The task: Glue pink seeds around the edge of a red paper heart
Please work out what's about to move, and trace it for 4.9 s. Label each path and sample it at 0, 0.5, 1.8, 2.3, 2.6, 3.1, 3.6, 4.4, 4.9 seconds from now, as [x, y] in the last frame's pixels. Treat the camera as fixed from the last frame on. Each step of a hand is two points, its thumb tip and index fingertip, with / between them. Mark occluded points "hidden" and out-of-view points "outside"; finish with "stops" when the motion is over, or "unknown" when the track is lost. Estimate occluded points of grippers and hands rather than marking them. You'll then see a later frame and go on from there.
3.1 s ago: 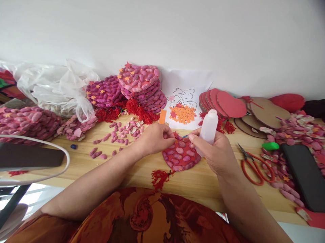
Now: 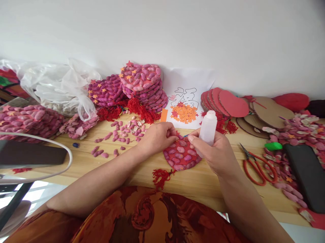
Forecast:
left hand: [175, 138]/[173, 137] [175, 137]/[173, 137] [175, 118]/[176, 119] [175, 117]/[175, 118] [178, 119]/[179, 120] [176, 116]/[177, 118] [178, 117]/[178, 118] [172, 117]/[175, 118] [176, 118]/[176, 119]

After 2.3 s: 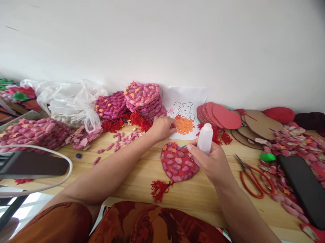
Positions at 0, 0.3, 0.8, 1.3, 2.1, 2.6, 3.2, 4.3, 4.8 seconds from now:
left hand: [173, 128]/[173, 129] [176, 130]/[177, 131] [175, 128]/[175, 129] [176, 128]/[176, 130] [171, 128]/[174, 129] [174, 129]/[174, 131] [174, 129]/[175, 131] [190, 143]/[187, 143] [187, 147]/[186, 144]
right hand: [187, 144]/[189, 149] [186, 144]/[189, 149] [187, 143]/[189, 148] [187, 144]/[189, 148] [186, 144]/[189, 148] [186, 144]/[189, 149] [187, 143]/[190, 147] [191, 140]/[191, 143] [185, 144]/[186, 149]

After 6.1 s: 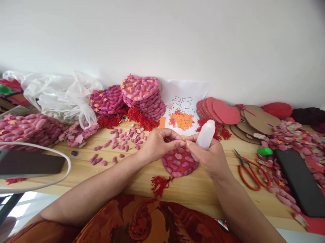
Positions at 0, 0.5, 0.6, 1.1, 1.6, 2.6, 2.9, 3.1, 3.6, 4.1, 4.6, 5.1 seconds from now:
translucent white glue bottle: [204, 138] [204, 139] [205, 139] [206, 138] [200, 138] [188, 139] [189, 139] [190, 138] [189, 139] [194, 137] [192, 139] [189, 139]
small orange star: [184, 141] [183, 140] [184, 140] [185, 141] [176, 133] [170, 124] [170, 125] [170, 125] [170, 125] [170, 124] [170, 122] [170, 126]
left hand: [186, 144]/[181, 143] [182, 143]/[180, 143] [182, 142]/[180, 142] [182, 145]/[182, 142] [178, 133]/[176, 135] [167, 125]/[169, 127] [166, 125]/[169, 127] [167, 126]/[170, 128] [167, 126]/[170, 127] [171, 124]/[168, 126] [169, 123]/[166, 124] [166, 125]/[170, 128]
right hand: [185, 141]/[185, 143] [184, 142]/[185, 145] [185, 142]/[185, 143] [187, 141]/[188, 144] [187, 139]/[190, 136] [187, 143]/[187, 135] [188, 143]/[188, 134] [189, 143]/[188, 134] [188, 143]/[188, 135] [192, 140]/[193, 132] [190, 144]/[190, 135] [188, 144]/[188, 135]

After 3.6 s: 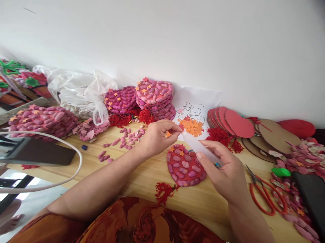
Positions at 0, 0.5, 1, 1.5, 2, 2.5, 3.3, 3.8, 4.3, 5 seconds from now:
translucent white glue bottle: [200, 148] [206, 147] [203, 149] [200, 148] [201, 149] [203, 148] [217, 145] [215, 146] stops
small orange star: [181, 132] [182, 131] [181, 129] [181, 132] [181, 132] [182, 132] [178, 144] [174, 151] [170, 157] [170, 157]
left hand: [178, 133]/[181, 134] [183, 131]/[179, 132] [181, 130]/[177, 131] [178, 132]/[181, 135] [177, 133]/[180, 136] [178, 133]/[180, 134] [180, 144]/[178, 146] [174, 163]/[176, 161] [163, 160]/[166, 158] [164, 160]/[168, 158]
right hand: [199, 153]/[198, 144] [204, 151]/[205, 142] [201, 154]/[202, 144] [199, 154]/[199, 144] [199, 154]/[200, 145] [201, 151]/[202, 143] [221, 145]/[212, 144] [219, 145]/[210, 146] [217, 145]/[211, 147] [216, 144]/[209, 147]

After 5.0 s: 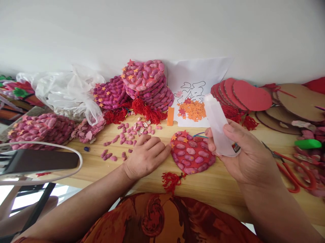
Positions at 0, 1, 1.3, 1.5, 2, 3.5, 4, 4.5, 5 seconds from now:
translucent white glue bottle: [220, 127] [219, 127] [219, 126] [218, 126] [218, 127] [238, 121] stops
right hand: [222, 124]/[215, 129] [221, 124]/[213, 128] [222, 124]/[213, 127] [221, 125]/[212, 126] [222, 124]/[214, 126] [243, 119]/[231, 122] [246, 116]/[236, 124] [245, 115]/[233, 122] [245, 116]/[232, 122]

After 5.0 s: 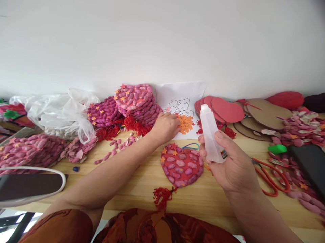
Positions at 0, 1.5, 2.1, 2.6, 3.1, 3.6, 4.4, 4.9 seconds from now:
translucent white glue bottle: [211, 134] [211, 140] [208, 141] [206, 142] [209, 141] [210, 141] [204, 142] [193, 145]
small orange star: hidden [184, 134] [186, 143] [184, 145] [181, 143] [182, 144] [184, 147] [168, 142]
left hand: [179, 127]/[176, 128] [184, 133]/[182, 136] [184, 148]/[184, 147] [183, 146]/[181, 149] [180, 143]/[179, 146] [174, 131]/[176, 133] [180, 148]/[181, 148] [168, 141]/[168, 142]
right hand: [214, 130]/[207, 135] [192, 141]/[193, 142] [187, 146]/[188, 149] [184, 148]/[186, 150] [187, 145]/[189, 149] [187, 143]/[190, 147] [183, 147]/[184, 150] [186, 147]/[189, 141]

